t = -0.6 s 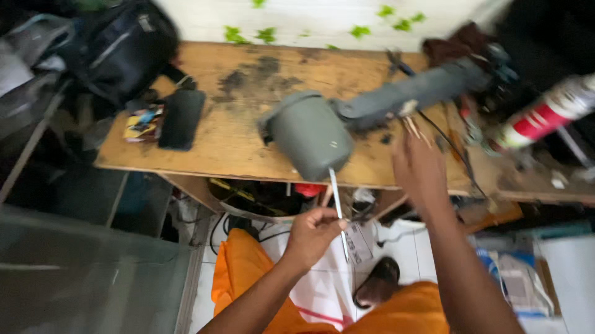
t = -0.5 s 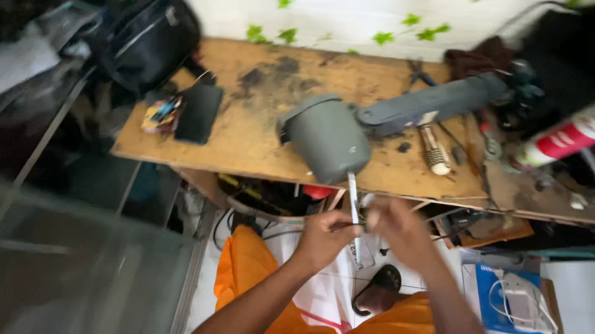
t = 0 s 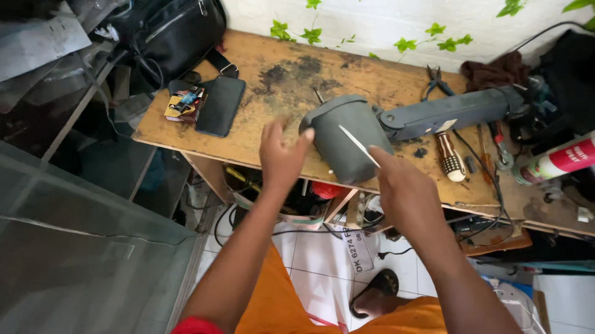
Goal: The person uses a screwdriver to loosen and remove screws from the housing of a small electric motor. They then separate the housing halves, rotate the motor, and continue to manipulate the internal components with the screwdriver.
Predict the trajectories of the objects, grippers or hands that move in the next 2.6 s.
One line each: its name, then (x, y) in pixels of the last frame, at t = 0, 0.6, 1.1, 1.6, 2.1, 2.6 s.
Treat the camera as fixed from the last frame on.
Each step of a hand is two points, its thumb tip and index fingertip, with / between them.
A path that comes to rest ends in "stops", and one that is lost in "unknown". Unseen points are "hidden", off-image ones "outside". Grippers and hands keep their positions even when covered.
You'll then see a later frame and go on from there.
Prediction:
silver metal screwdriver: (366, 153) (347, 136) (346, 135) (345, 135) (368, 130) (391, 125)
left hand: (312, 135)/(291, 117) (319, 121)/(314, 115) (318, 125)/(298, 140) (324, 128)/(317, 118) (327, 131)/(320, 120) (324, 128)/(317, 117)
right hand: (380, 174)/(370, 149) (356, 159)/(345, 135) (351, 101)/(337, 107) (364, 156)/(346, 136) (350, 126)/(360, 138) (407, 146)/(392, 129)

